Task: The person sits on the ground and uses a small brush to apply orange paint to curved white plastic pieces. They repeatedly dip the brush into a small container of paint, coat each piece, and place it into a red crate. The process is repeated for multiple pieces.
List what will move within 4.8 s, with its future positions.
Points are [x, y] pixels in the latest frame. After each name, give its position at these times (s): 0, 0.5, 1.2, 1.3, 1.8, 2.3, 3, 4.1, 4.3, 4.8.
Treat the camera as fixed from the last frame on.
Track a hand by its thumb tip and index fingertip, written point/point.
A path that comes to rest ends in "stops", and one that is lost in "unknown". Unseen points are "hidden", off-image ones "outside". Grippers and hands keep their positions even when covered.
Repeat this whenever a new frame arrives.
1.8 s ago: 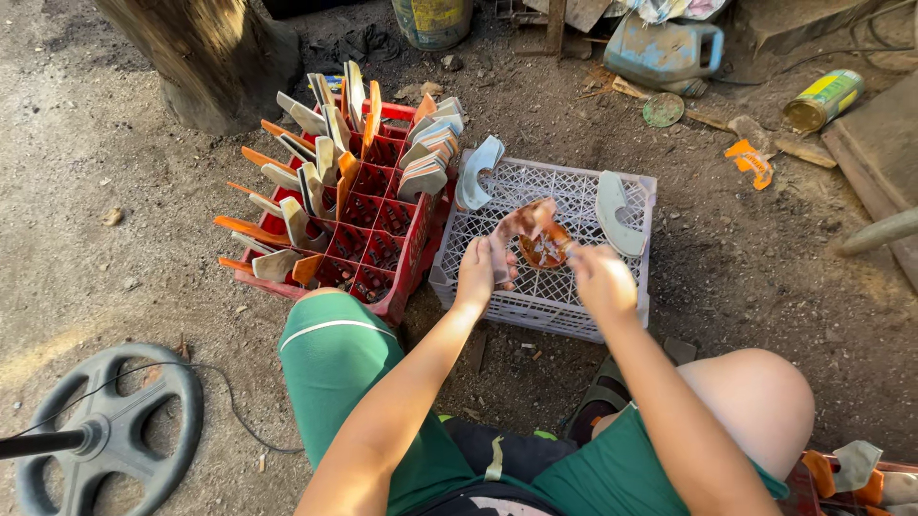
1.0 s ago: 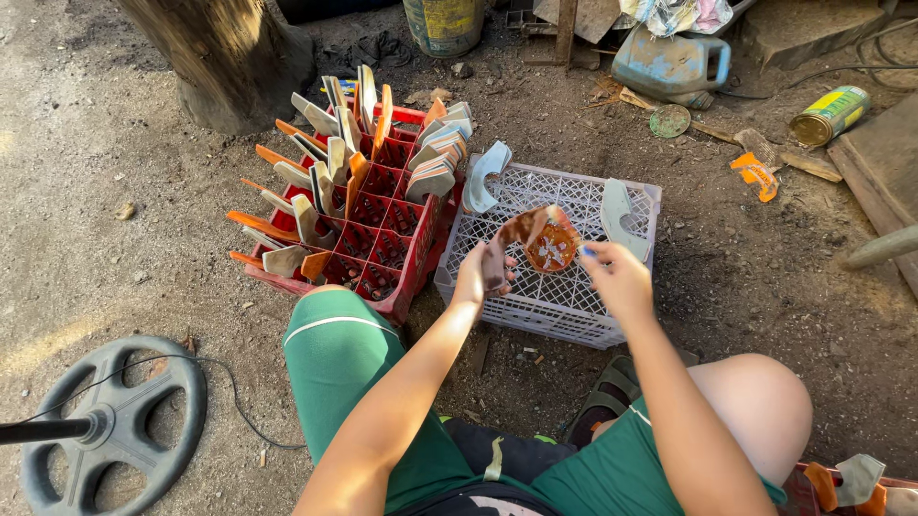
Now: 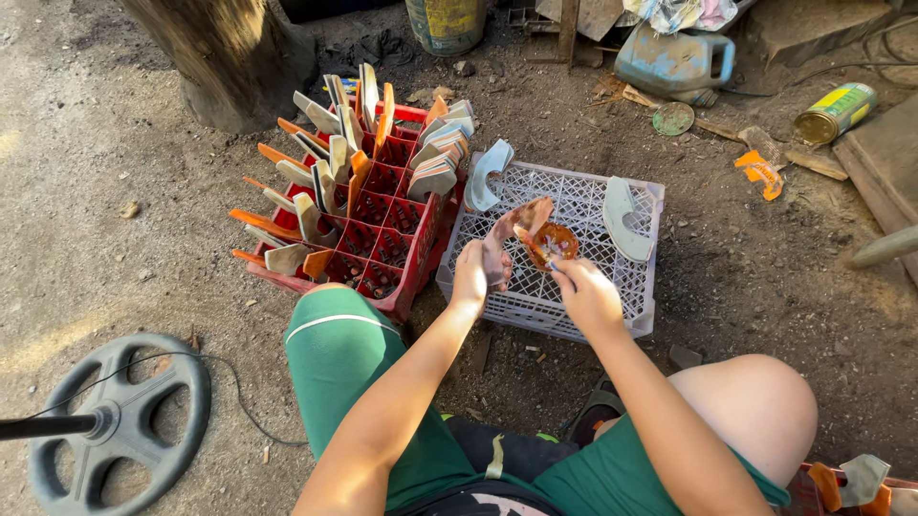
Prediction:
blue and white toothbrush: [541, 254] [579, 249] [588, 249] [598, 244] [578, 236] [571, 245] [556, 252] [577, 236] [568, 251] [561, 250]
curved orange-pink plastic piece: [505, 228] [513, 246] [520, 238] [526, 236] [531, 226] [535, 232] [531, 237] [519, 224] stops
left hand: [479, 238]/[495, 245] [511, 253]/[516, 261] [491, 271]/[496, 252] [500, 263]/[502, 246] [502, 269]/[509, 238] [504, 272]/[514, 242] [505, 275]/[512, 247] [500, 271]/[487, 209] [494, 272]/[482, 207] [500, 264]/[476, 212]
right hand: [565, 268]/[568, 261] [588, 266]/[586, 260] [601, 262]/[604, 257] [610, 257]/[613, 253] [580, 257]/[583, 247] [575, 260]/[576, 251] [574, 266]/[571, 258] [586, 251]/[589, 243] [583, 261]/[582, 255] [573, 268]/[576, 259]

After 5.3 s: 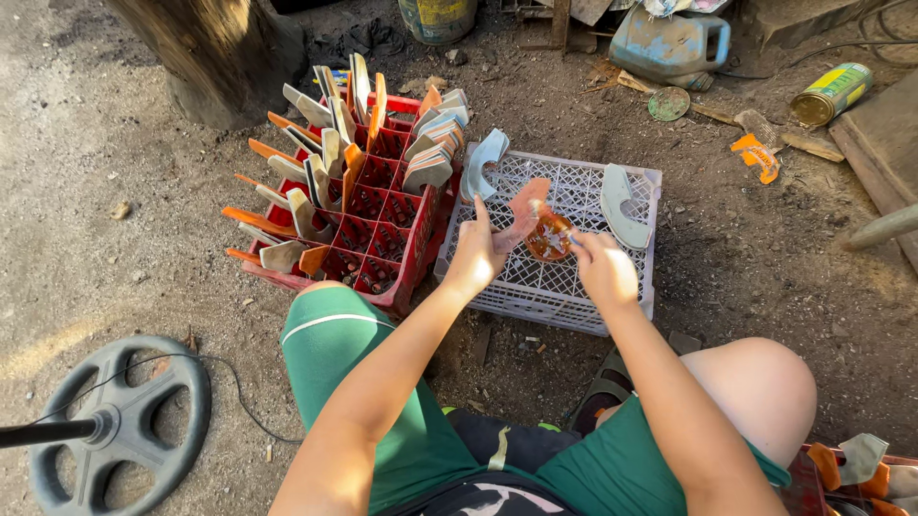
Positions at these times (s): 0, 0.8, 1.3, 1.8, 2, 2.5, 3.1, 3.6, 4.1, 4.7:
blue and white toothbrush: [564, 231] [552, 238] [568, 231] [610, 201] [593, 201] [578, 236] [577, 239] [573, 235] [561, 242] [557, 260]
curved orange-pink plastic piece: [522, 215] [525, 220] [511, 216] [544, 229] [552, 258] [530, 245] [516, 236] [535, 230] [533, 222] [524, 220]
left hand: [504, 246]/[475, 197] [504, 265]/[477, 205] [513, 243]/[523, 231] [504, 262]/[531, 235] [503, 258]/[533, 234] [496, 284]/[498, 261] [490, 276]/[487, 255] [501, 258]/[505, 243] [496, 255]/[504, 234] [488, 243]/[497, 229]
right hand: [566, 254]/[565, 245] [570, 252]/[568, 239] [553, 250]/[545, 266] [594, 224]/[592, 242] [583, 227]/[584, 248] [581, 246]/[589, 243] [586, 250]/[589, 246] [575, 253]/[585, 251] [570, 255]/[572, 250] [574, 268]/[575, 282]

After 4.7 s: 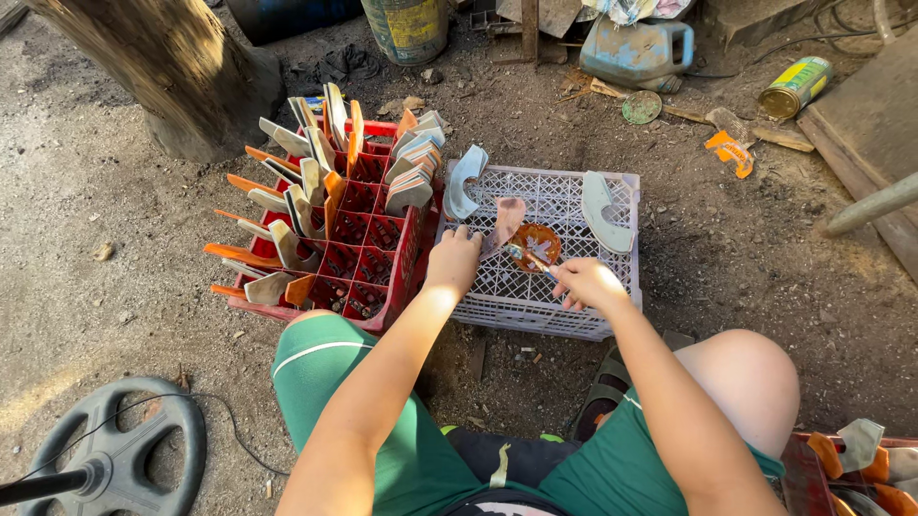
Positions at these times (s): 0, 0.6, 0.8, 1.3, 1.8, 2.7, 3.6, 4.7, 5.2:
blue and white toothbrush: [539, 264] [543, 247] [558, 233] [562, 236] [554, 241] [544, 253] [541, 255] [553, 243] [550, 249]
curved orange-pink plastic piece: [503, 226] [521, 238] [520, 242] [521, 247] [510, 239] [502, 230] [485, 256] [511, 252] [505, 249]
left hand: [469, 252]/[477, 237] [484, 270]/[495, 243] [478, 273]/[489, 247] [471, 270]/[486, 250] [465, 266]/[480, 245] [475, 270]/[477, 240] [483, 262]/[493, 261] [495, 250]/[520, 249] [488, 248]/[514, 247]
right hand: [556, 271]/[558, 284] [556, 254]/[561, 249] [560, 253]/[568, 250] [570, 251]/[577, 247] [563, 251]/[570, 248] [551, 266]/[555, 263] [553, 264]/[564, 262] [559, 257]/[564, 253] [557, 261]/[562, 255]

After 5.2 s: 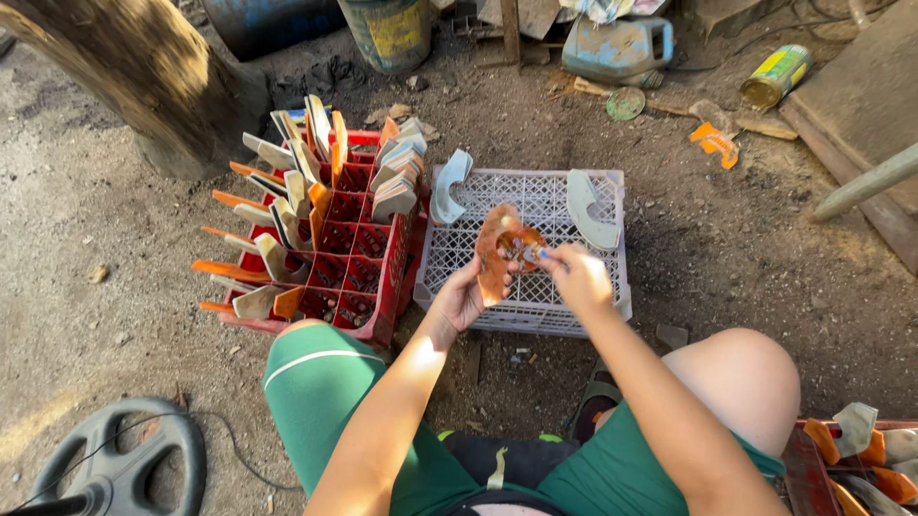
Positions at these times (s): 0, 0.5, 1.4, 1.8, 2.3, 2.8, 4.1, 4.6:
blue and white toothbrush: [535, 249] [545, 235] [541, 239] [555, 230] [539, 245] [552, 244] [544, 268] [544, 268]
curved orange-pink plastic piece: [491, 251] [497, 249] [480, 248] [483, 248] [494, 253] [471, 243] [354, 258] [293, 267]
left hand: [473, 251]/[500, 249] [478, 254]/[505, 252] [463, 252]/[492, 249] [466, 255]/[496, 255] [474, 260]/[500, 255] [454, 255]/[481, 249] [344, 270]/[363, 240] [285, 279]/[303, 249]
right hand: [543, 261]/[547, 254] [545, 252]/[552, 249] [558, 251]/[561, 241] [565, 245]/[569, 237] [557, 253]/[558, 246] [571, 252]/[566, 245] [413, 275]/[415, 257] [334, 268]/[333, 243]

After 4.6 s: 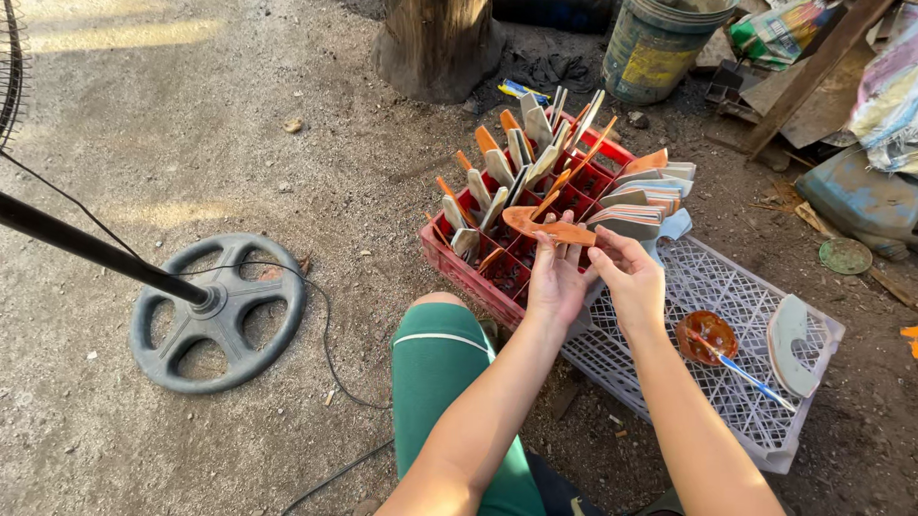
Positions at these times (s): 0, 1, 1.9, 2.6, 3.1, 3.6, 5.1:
curved orange-pink plastic piece: [546, 229] [548, 215] [531, 202] [514, 213] stops
left hand: [536, 236]/[551, 218] [554, 219]/[565, 204] [613, 283]/[616, 270] [615, 282]/[615, 273] [619, 284]/[616, 272] [610, 277]/[618, 277] [620, 279]/[617, 273]
right hand: [594, 254]/[599, 231] [590, 187]/[596, 184] [529, 188]/[544, 171] [519, 201]/[528, 193] [520, 198]/[529, 201] [513, 206]/[521, 202] [519, 212]/[522, 186]

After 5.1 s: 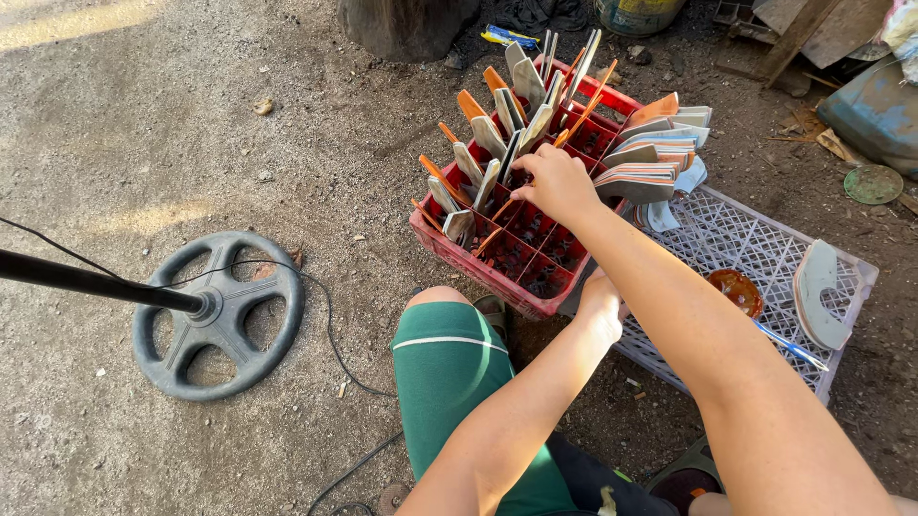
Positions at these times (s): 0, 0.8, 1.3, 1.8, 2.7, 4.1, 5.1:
curved orange-pink plastic piece: [505, 206] [587, 212] stops
curved gray-white plastic piece: [813, 294] [813, 294] [813, 294] [831, 278] [836, 272] [624, 302] [663, 288]
curved pinkish-white plastic piece: hidden hidden hidden hidden outside [898, 377] outside
left hand: [634, 263]/[629, 254] [669, 275]/[655, 252] [753, 277]/[734, 244] [741, 294]/[725, 272] [750, 289]/[735, 272] [638, 302]/[622, 287] [677, 298]/[670, 278]
right hand: [514, 200]/[515, 169] outside outside [831, 326]/[862, 312] [911, 285]/[871, 278] [669, 315]/[677, 306] [736, 388]/[755, 330]

